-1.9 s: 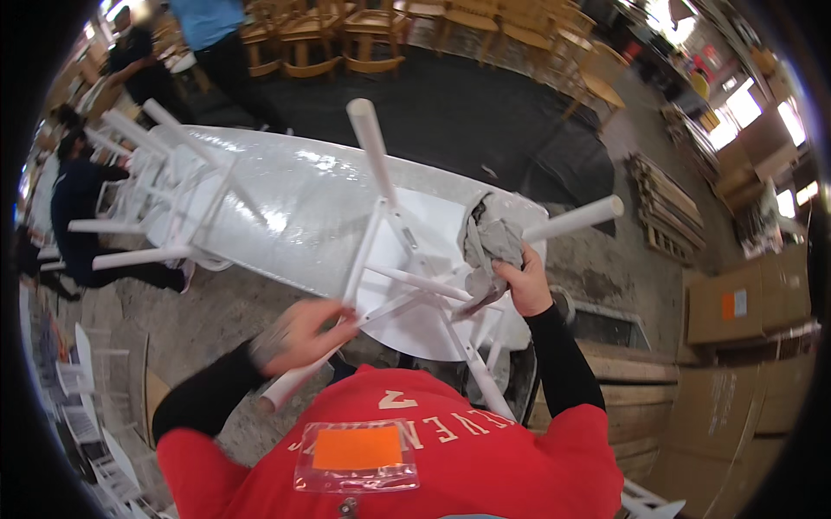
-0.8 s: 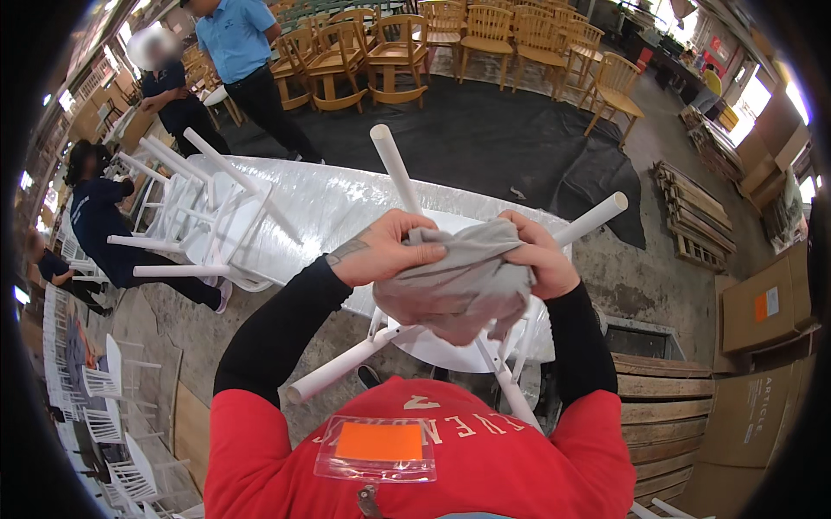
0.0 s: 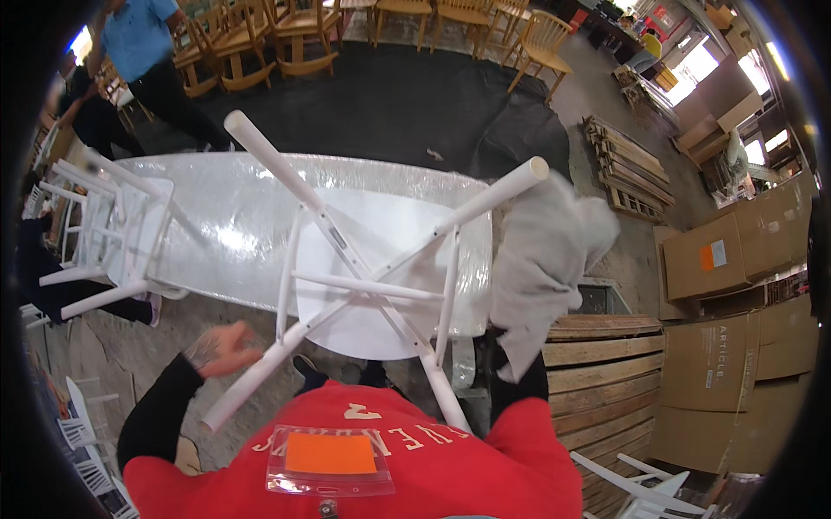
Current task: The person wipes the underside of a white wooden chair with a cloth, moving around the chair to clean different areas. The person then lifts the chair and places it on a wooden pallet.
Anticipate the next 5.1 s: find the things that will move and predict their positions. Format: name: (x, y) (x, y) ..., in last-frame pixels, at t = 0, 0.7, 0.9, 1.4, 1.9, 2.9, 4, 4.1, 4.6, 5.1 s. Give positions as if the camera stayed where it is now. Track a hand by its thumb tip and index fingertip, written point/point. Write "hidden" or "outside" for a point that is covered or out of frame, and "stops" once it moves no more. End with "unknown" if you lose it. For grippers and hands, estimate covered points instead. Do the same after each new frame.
grey cloth: (545, 253) (574, 222) (518, 253) (466, 239) (495, 237) (313, 200) (242, 415) (264, 355) (286, 360) (311, 277)
left hand: (260, 357)/(245, 339) (223, 412)/(232, 380) (224, 412)/(232, 382) (221, 413)/(231, 382) (223, 411)/(232, 380) (238, 396)/(233, 376) (189, 399)/(166, 358) (190, 396)/(171, 349) (214, 403)/(189, 352) (213, 397)/(185, 356)
right hand: (518, 201)/(540, 189) (574, 172)/(570, 158) (536, 202)/(543, 191) (471, 199)/(487, 191) (467, 198)/(480, 189) (300, 181)/(307, 169) (252, 415)/(225, 396) (266, 376)/(252, 360) (275, 365)/(267, 350) (301, 276)/(295, 263)

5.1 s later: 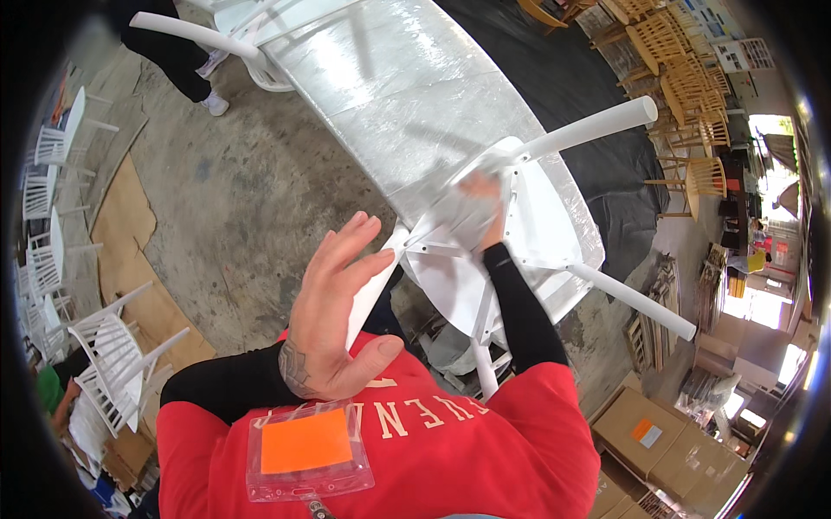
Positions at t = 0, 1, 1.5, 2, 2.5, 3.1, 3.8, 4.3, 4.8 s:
grey cloth: (461, 211) (484, 190) (520, 289) (518, 293) (515, 326) (530, 319) (411, 255) (423, 246) (470, 306)
left hand: (395, 338)/(383, 255) (391, 322)/(379, 247) (396, 339)/(401, 264) (385, 312)/(374, 246) (359, 290)/(348, 244) (369, 302)/(366, 271) (387, 338)/(392, 312) (378, 336)/(386, 317) (380, 339)/(383, 317)
right hand: (454, 202)/(455, 185) (465, 205)/(482, 185) (520, 295)/(531, 279) (530, 304)/(544, 286) (519, 322)/(520, 323) (516, 325)/(519, 330) (423, 265)/(427, 242) (425, 254)/(433, 236) (482, 318)/(500, 322)

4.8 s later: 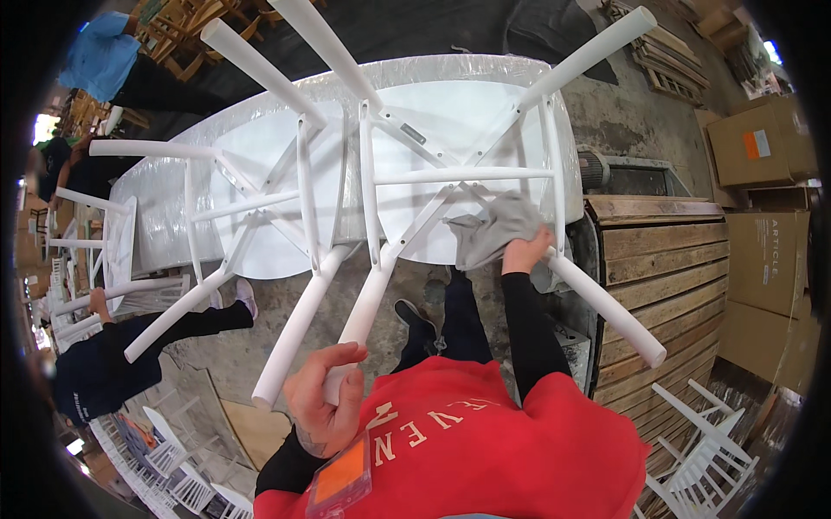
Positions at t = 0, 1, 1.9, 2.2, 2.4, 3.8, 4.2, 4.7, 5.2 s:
grey cloth: (493, 230) (449, 156) (433, 122) (435, 133) (471, 152) (350, 258) (305, 272) (316, 295) (328, 315)
left hand: (353, 368)/(349, 348) (345, 381)/(338, 366) (344, 383)/(338, 362) (337, 375)/(335, 357) (355, 367)/(349, 349) (272, 381)/(257, 367) (268, 360)/(244, 317) (297, 372)/(278, 331) (271, 377)/(256, 327)
right hand: (512, 226)/(530, 211) (454, 172)/(450, 156) (394, 133)/(378, 122) (408, 153)/(396, 140) (456, 192)/(452, 176) (376, 295)/(365, 270) (298, 272)/(301, 267) (311, 296)/(314, 282) (293, 301)/(296, 283)

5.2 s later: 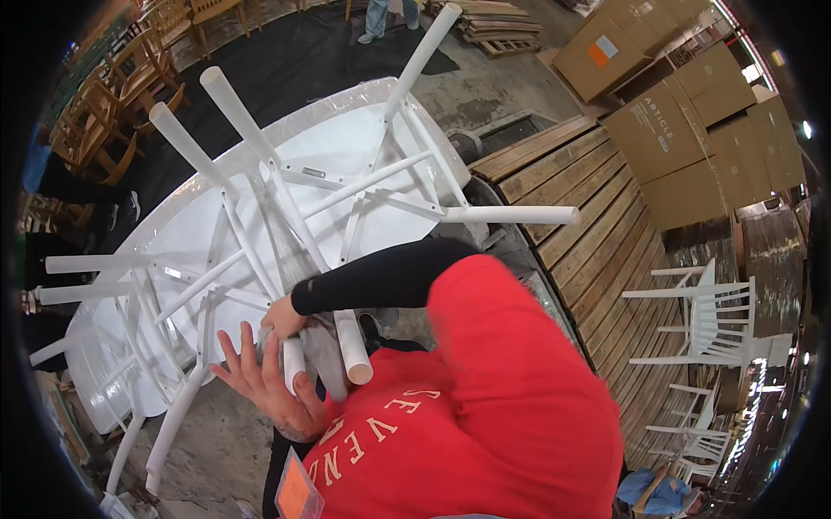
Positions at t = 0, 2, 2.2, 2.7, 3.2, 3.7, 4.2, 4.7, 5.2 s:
grey cloth: (312, 348) (220, 123) (254, 168) (81, 258) (157, 279) (80, 266) (78, 271) (145, 289) (155, 329)
left hand: (295, 368)/(267, 331) (184, 444)/(178, 441) (177, 424)/(175, 427) (159, 465)/(160, 463) (170, 454)/(167, 448) (167, 448)/(163, 442) (172, 453)/(170, 449) (153, 446)/(142, 434) (144, 446)/(137, 432)
right hand: (278, 346)/(272, 334) (203, 152)/(218, 131) (247, 161)/(244, 153) (83, 277)/(76, 250) (151, 285)/(157, 273) (82, 277)/(66, 237) (77, 277)/(63, 237) (148, 292)/(130, 266) (162, 327)/(153, 316)

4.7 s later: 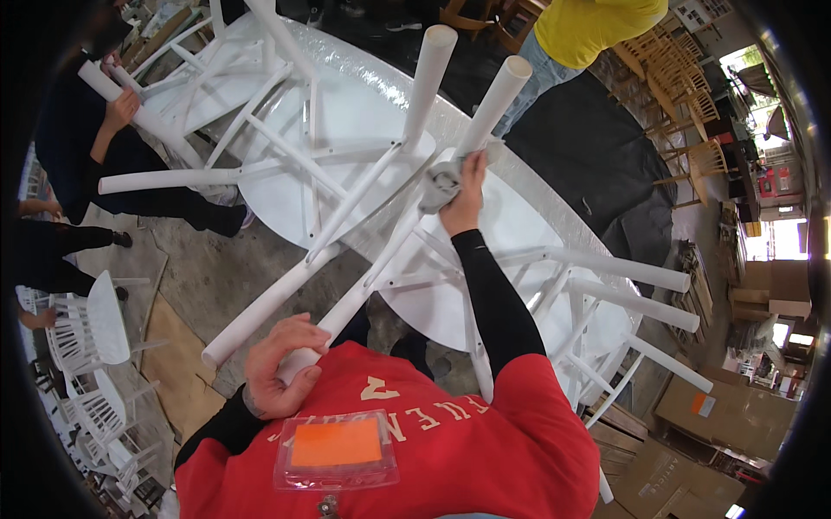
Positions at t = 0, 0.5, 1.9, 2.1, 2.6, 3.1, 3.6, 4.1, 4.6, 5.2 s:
grey cloth: (444, 183) (395, 206) (425, 224) (435, 242) (436, 250) (389, 231) (444, 177) (381, 257) (501, 255) (478, 304)
left hand: (321, 369)/(324, 347) (309, 361)/(312, 328) (314, 349)/(328, 333) (306, 350)/(320, 337) (307, 349)/(320, 346) (300, 349)/(315, 344) (296, 345)/(309, 339) (295, 347)/(309, 343) (310, 358)/(320, 355) (308, 357)/(320, 357)
right hand: (440, 186)/(466, 153) (404, 218)/(408, 197) (420, 238)/(433, 213) (436, 247)/(437, 232) (417, 239)/(431, 222) (362, 273)/(364, 242) (407, 213)/(414, 186) (366, 300)/(365, 285) (448, 268)/(470, 252) (463, 316)/(481, 302)

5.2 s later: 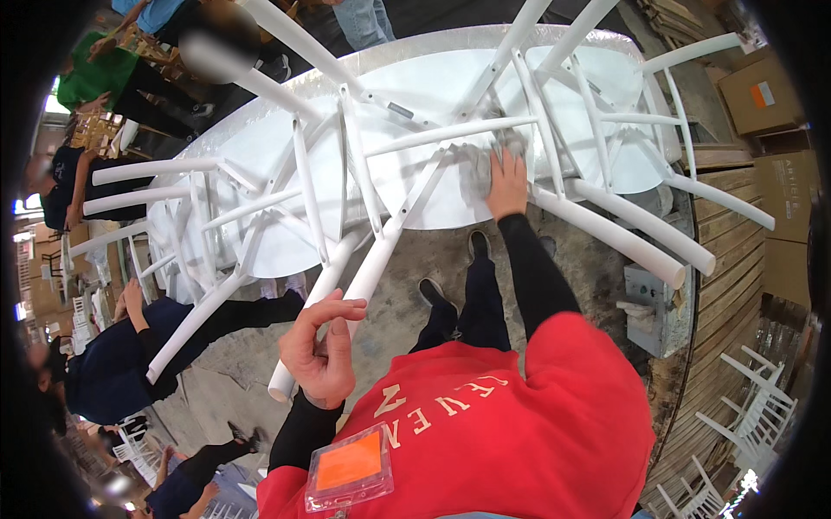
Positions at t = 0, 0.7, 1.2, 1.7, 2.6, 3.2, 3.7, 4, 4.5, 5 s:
grey cloth: (488, 161) (531, 121) (517, 105) (382, 98) (434, 92) (474, 68) (400, 86) (441, 117) (396, 85) (462, 85)
left hand: (337, 317)/(347, 308) (339, 315)/(350, 304) (337, 318)/(349, 307) (325, 331)/(333, 319) (326, 333)/(331, 318) (325, 331)/(329, 314) (312, 326)/(325, 316) (313, 326)/(328, 318) (304, 342)/(319, 339) (319, 330)/(330, 320)
right hand: (489, 182)/(488, 157) (511, 123)/(544, 102) (509, 116)/(529, 90) (405, 132)/(379, 125) (450, 96)/(443, 82) (474, 93)/(473, 76) (405, 83)/(403, 70) (441, 131)/(426, 123) (405, 104)/(386, 93) (463, 93)/(458, 81)

